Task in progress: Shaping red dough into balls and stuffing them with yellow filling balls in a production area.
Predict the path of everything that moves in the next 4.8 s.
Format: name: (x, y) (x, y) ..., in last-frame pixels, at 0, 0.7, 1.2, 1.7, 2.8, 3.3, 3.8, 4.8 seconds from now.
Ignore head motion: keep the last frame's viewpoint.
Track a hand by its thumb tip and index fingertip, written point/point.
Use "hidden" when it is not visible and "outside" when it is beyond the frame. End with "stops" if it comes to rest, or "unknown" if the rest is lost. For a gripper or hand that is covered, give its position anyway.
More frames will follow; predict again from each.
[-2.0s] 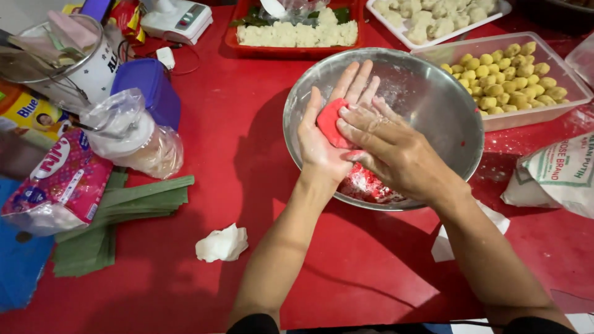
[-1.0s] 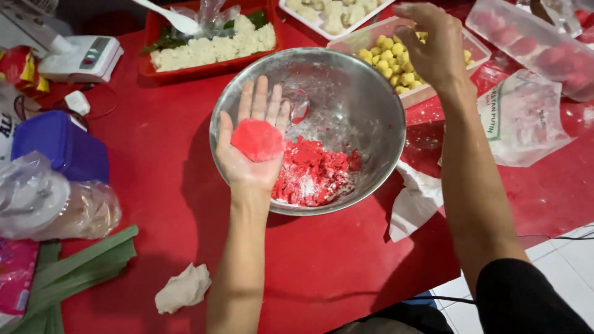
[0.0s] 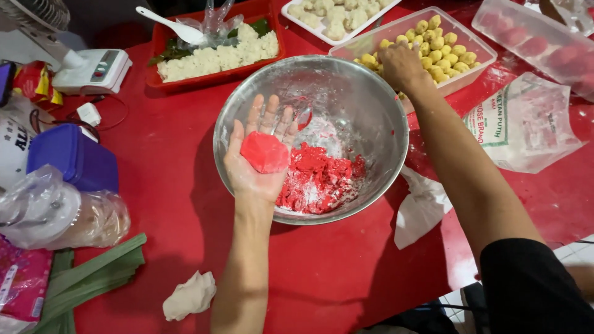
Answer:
piece of red dough: (265, 152) (268, 149) (263, 148) (260, 166) (268, 167) (264, 159) (259, 161) (265, 161)
yellow filling ball: hidden (319, 94) (276, 154) (273, 167) hidden (267, 163) (257, 163) hidden
left hand: (237, 119)/(259, 98) (229, 114)/(262, 85) (236, 114)/(269, 81) (253, 139)/(289, 102) (267, 138)/(230, 83) (261, 128)/(237, 94) (253, 125)/(241, 94) (247, 114)/(273, 96)
right hand: (387, 63)/(382, 60) (327, 98)/(331, 82) (275, 167)/(262, 122) (290, 176)/(274, 130) (279, 172)/(275, 147) (276, 172)/(273, 138) (275, 168)/(270, 143) (281, 172)/(255, 151)

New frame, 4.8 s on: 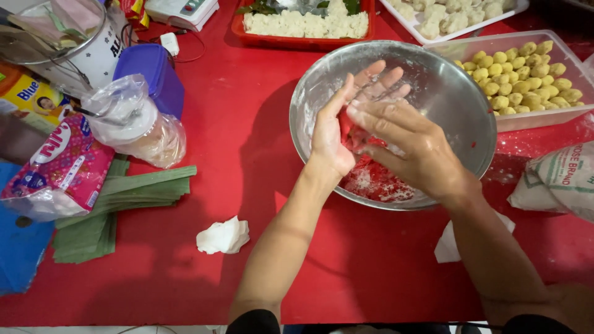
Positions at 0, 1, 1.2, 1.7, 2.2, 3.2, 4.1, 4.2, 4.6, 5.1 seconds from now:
piece of red dough: (351, 129) (353, 131) (358, 128) (347, 129) (354, 128) (359, 133) (370, 162) (372, 151) (371, 149) (376, 147)
left hand: (350, 77)/(381, 66) (337, 85)/(381, 65) (345, 77)/(389, 59) (337, 87)/(368, 56) (326, 79)/(371, 52) (330, 75)/(374, 59) (332, 92)/(379, 69) (333, 93)/(380, 80) (331, 95)/(373, 76) (346, 93)/(389, 71)
right hand: (361, 144)/(353, 114) (348, 148)/(342, 115) (369, 152)/(354, 125) (352, 146)/(342, 102) (359, 142)/(352, 102) (361, 163)/(358, 92) (335, 170)/(334, 141) (340, 169)/(343, 117) (356, 150)/(356, 97) (363, 143)/(353, 89)

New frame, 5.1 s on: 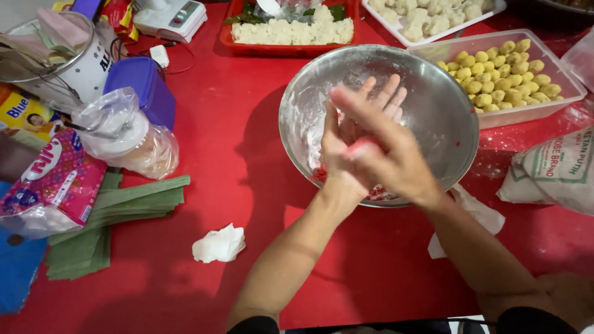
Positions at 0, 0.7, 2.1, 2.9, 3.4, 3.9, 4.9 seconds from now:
piece of red dough: (364, 148) (366, 146) (342, 131) hidden hidden hidden hidden
left hand: (333, 98)/(373, 75) (324, 94)/(375, 72) (308, 80)/(321, 76) (351, 95)/(362, 86) (352, 98)/(363, 89) (321, 89)/(324, 78) (323, 93)/(327, 84)
right hand: (350, 145)/(337, 93) (387, 135)/(343, 123) (358, 142)/(349, 107) unknown

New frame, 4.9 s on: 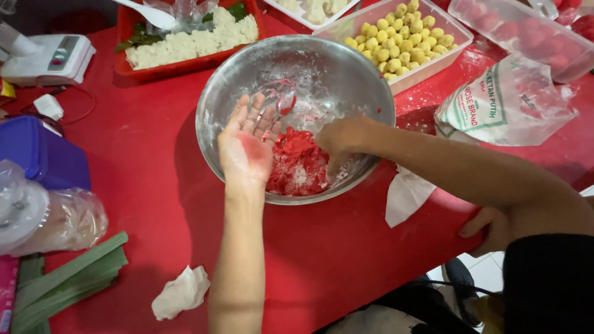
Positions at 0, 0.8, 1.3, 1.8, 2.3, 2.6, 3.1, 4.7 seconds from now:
piece of red dough: hidden hidden (336, 137) (322, 119) (279, 137) (275, 141) (275, 140) (271, 140)
left hand: (243, 109)/(244, 98) (248, 108)/(250, 96) (253, 107)/(255, 95) (264, 108)/(269, 98) (260, 103)/(272, 88) (255, 109)/(270, 90) (252, 107)/(268, 88) (254, 103)/(264, 90)
right hand: (334, 183)/(336, 158) (346, 179)/(339, 153) (340, 155)/(335, 137) (329, 135)/(319, 111) (287, 146)/(275, 126) (287, 150)/(277, 139) (286, 146)/(279, 137) (489, 116)/(492, 105)

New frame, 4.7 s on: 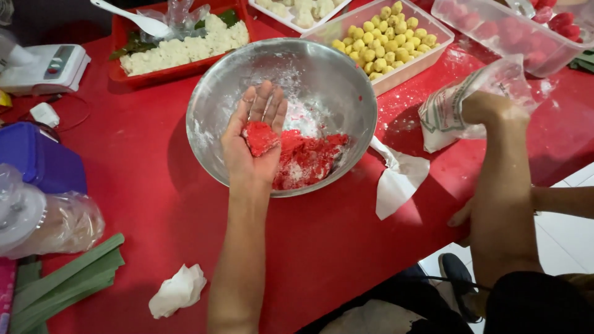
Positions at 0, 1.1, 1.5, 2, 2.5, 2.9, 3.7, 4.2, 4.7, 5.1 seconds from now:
piece of red dough: (261, 138) (272, 136) (262, 136) (270, 141) (259, 137) (260, 136) (259, 138) (249, 134) stops
left hand: (243, 103)/(253, 91) (245, 104)/(266, 91) (236, 109)/(251, 91) (243, 104)/(250, 88) (245, 101)/(250, 89) (238, 102)/(251, 89) (237, 106)/(244, 92) (213, 107)/(238, 84) (216, 109)/(231, 89) (219, 111)/(234, 88)
right hand: (472, 111)/(475, 101) (350, 73)/(351, 68) (267, 140)/(250, 142) (257, 149)/(248, 136) (384, 38)/(376, 44) (357, 44)/(350, 44) (275, 117)/(262, 110) (321, 57)/(313, 57) (254, 144)/(240, 136) (261, 149)/(244, 131)

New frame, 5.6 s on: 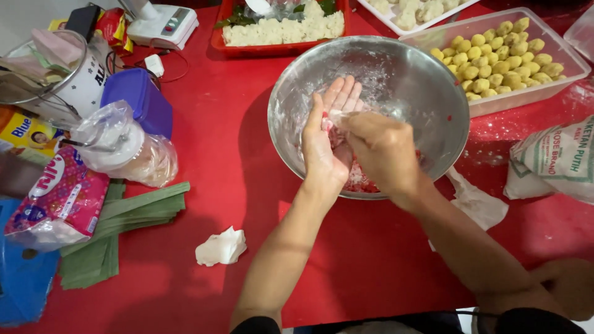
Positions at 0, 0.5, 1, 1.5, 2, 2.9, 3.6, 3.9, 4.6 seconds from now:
left hand: (313, 96)/(338, 78) (307, 95)/(341, 81) (305, 90)/(343, 75) (323, 95)/(328, 68) (294, 90)/(327, 74) (320, 82)/(343, 76) (329, 84)/(343, 75) (324, 85)/(349, 80) (312, 81)/(349, 72)
right hand: (345, 131)/(335, 123) (342, 144)/(333, 124) (332, 144)/(327, 130) (353, 136)/(336, 117) (328, 135)/(323, 98) (332, 136)/(324, 116) (336, 127)/(337, 112) (341, 120)/(333, 112) (332, 137)/(330, 114)

